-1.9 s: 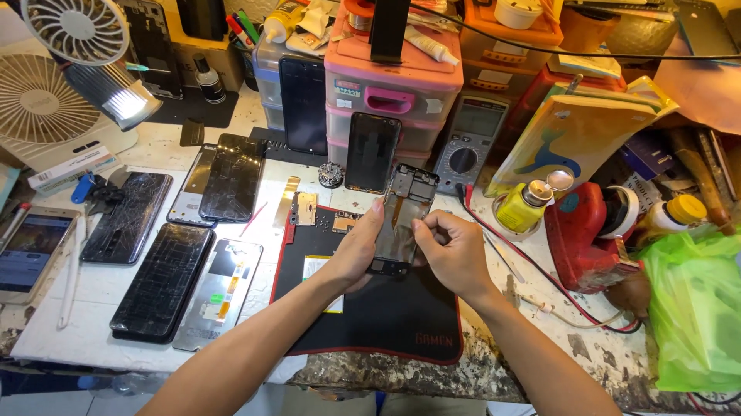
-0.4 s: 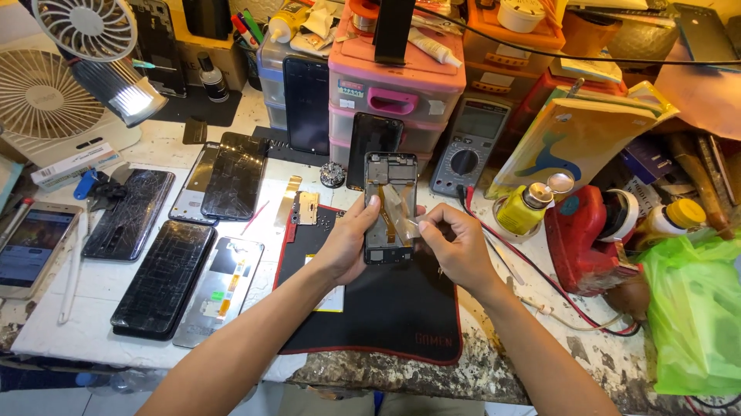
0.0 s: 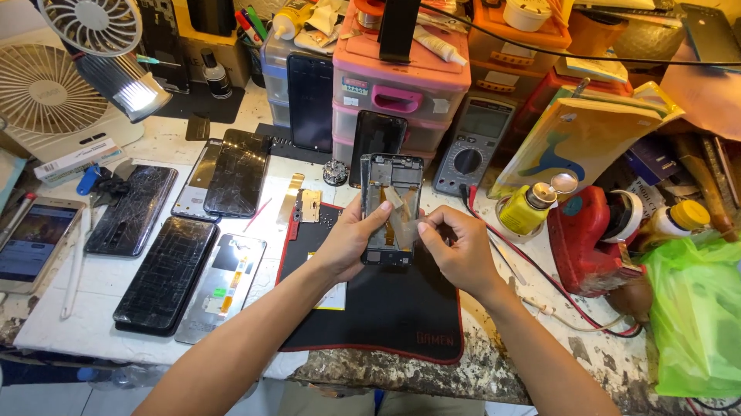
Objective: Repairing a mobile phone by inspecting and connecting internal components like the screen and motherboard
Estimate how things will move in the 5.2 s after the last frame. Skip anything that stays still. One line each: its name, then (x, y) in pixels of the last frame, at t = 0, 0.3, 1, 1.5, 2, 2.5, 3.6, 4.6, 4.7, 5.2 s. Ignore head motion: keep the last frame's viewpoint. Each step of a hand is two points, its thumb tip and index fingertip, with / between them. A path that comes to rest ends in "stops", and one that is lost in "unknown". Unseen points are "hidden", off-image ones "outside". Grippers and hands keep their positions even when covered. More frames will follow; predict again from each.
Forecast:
phone midframe chassis: (391, 209) (392, 210) (388, 213) (394, 213) (402, 224) (395, 205) (400, 199) (423, 192) (422, 191) (448, 184)
black phone display with orange flex cable: hidden hidden hidden (379, 220) (391, 229) (380, 209) (374, 197) (365, 189) (365, 189) (369, 194)
left hand: (391, 201)/(400, 184) (393, 205)/(401, 191) (375, 195)/(390, 184) (372, 191)/(401, 185) (388, 202)/(396, 177) (375, 191)/(378, 161) (361, 185)/(364, 155) (354, 179)/(355, 148) stops
right hand: (421, 225)/(424, 240) (415, 228)/(425, 237) (409, 225)/(405, 209) (394, 234)/(406, 205) (413, 224)/(417, 221) (379, 252)/(407, 208) (386, 252)/(436, 193) (404, 242)/(458, 190) (402, 240)/(459, 189) (431, 229)/(459, 192)

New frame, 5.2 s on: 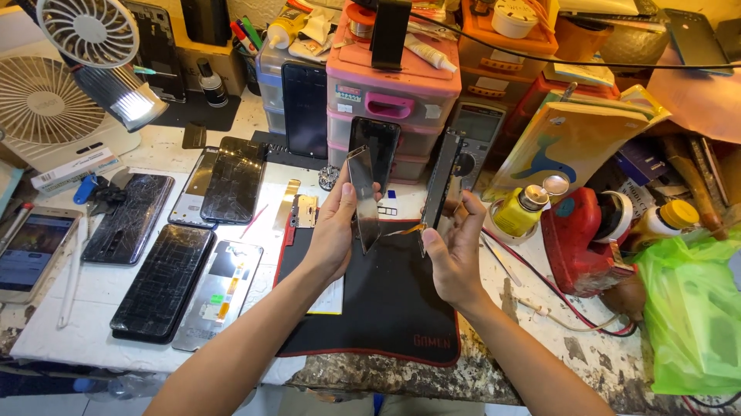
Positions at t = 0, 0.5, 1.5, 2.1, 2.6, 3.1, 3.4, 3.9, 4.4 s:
phone midframe chassis: (441, 188) (457, 194) (455, 201) (428, 204) (429, 199) (430, 197) (434, 195) (440, 190) (448, 195)
black phone display with orange flex cable: (364, 199) (352, 189) (359, 199) (354, 208) (359, 211) (367, 224) (376, 225) (383, 234) (379, 233)
left hand: (348, 185)/(352, 157) (336, 180)/(334, 149) (345, 181)/(352, 164) (334, 175)/(385, 198) (345, 175)/(390, 209) (369, 194)/(388, 194) (377, 203)/(383, 202) (383, 221)/(386, 211) (380, 214)/(382, 207)
right hand: (425, 233)/(452, 196) (405, 235)/(459, 200) (408, 235)/(457, 197) (395, 248)/(425, 195) (407, 233)/(427, 187) (406, 226)/(432, 189) (411, 235)/(435, 182) (413, 251)/(435, 179) (418, 253)/(432, 193)

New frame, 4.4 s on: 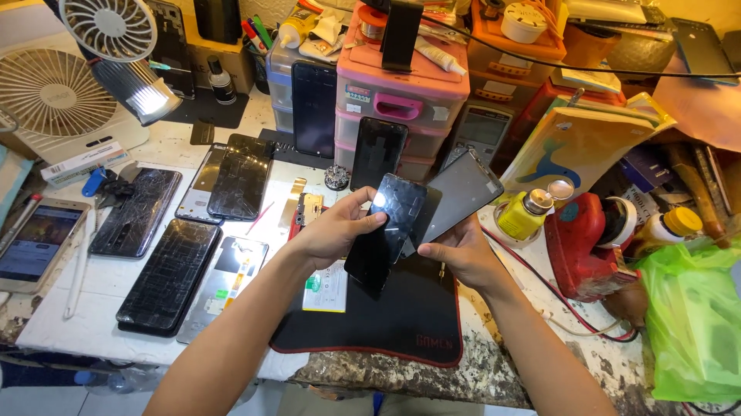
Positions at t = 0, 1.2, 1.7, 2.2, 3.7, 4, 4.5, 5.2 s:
phone midframe chassis: (454, 196) (441, 198) (389, 262) (379, 296) (382, 297) (392, 230) (414, 216) (406, 228)
black phone display with orange flex cable: (386, 232) (367, 202) (319, 160) (331, 165) (380, 164) stops
left hand: (387, 213)/(389, 207) (362, 185)/(366, 175) (314, 154)/(311, 138) (325, 156)/(322, 144) (353, 159)/(348, 152) (339, 163)/(356, 164) (390, 212)/(393, 219) (384, 207)/(393, 221)
right hand: (423, 253)/(438, 194) (424, 236)/(448, 183) (403, 301)/(385, 231) (413, 321)/(373, 266) (418, 318)/(378, 262) (410, 274)/(405, 212) (446, 243)/(412, 201) (422, 273)/(404, 217)

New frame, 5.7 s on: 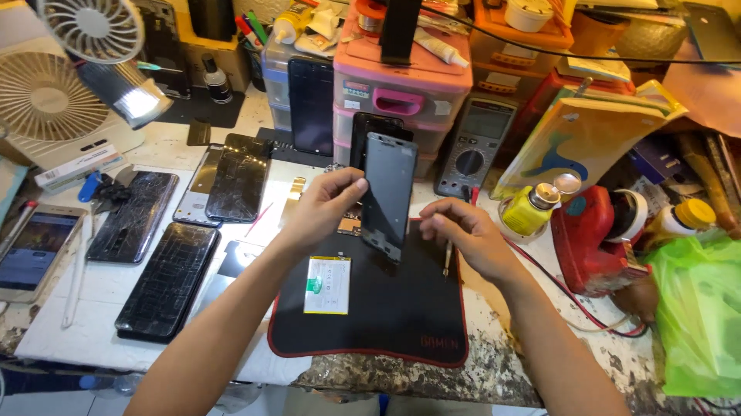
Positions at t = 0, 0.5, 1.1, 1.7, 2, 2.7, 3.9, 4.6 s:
phone midframe chassis: (388, 196) (390, 302) (402, 298) stops
silver-backed LCD panel with green sticker: (232, 272) (232, 272) (232, 272) (243, 267) (254, 277) outside hidden hidden
small precision screwdriver: (448, 254) (459, 229) (438, 231) (420, 258) (419, 259) (418, 255) (422, 242) (454, 235)
left hand: (365, 183)/(379, 192) (384, 267)/(384, 282) (396, 230)/(398, 231) (265, 297)/(246, 276) (253, 306)/(240, 288) outside/(2, 415) (156, 370)/(164, 364) (201, 234)/(204, 232)
right hand: (433, 222)/(422, 213) (458, 245)/(457, 231) (425, 223)/(429, 224) (406, 250)/(404, 247) (407, 253)/(403, 250) (404, 251)/(400, 247) (398, 237)/(396, 235) (391, 279)/(382, 263)

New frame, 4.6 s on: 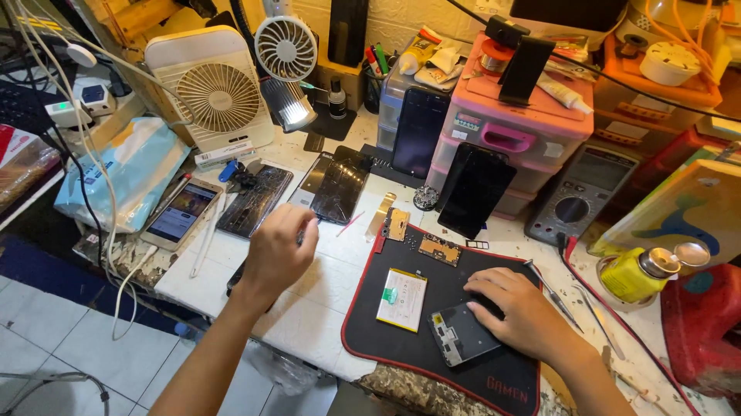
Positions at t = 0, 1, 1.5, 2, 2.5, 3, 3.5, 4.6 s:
thick black phone with cracked screen: (237, 278) (237, 278) (237, 278) (237, 278) (287, 259) (326, 202) (328, 176) (319, 206)
cracked black glass screen: (342, 184) (328, 177) (333, 177) (338, 183) (378, 223) stops
phone body with silver inner plate: (310, 185) (310, 185) (310, 185) (310, 185) (310, 185) hidden hidden (309, 250)
left hand: (312, 225)/(314, 224) (329, 191)/(310, 133) (338, 192)/(321, 144) (348, 200)/(319, 143) (305, 274)/(280, 214) (338, 219)/(309, 146) (350, 188)/(322, 132) (341, 198)/(309, 178)

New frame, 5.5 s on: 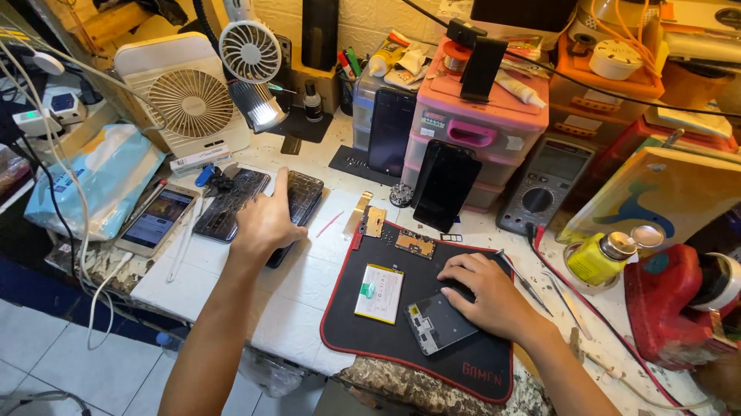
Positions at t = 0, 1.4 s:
phone midframe chassis: (447, 320) (459, 300)
left hand: (306, 236)/(284, 171) (406, 218)/(420, 207)
right hand: (445, 292)/(438, 280) (463, 330)/(469, 275)

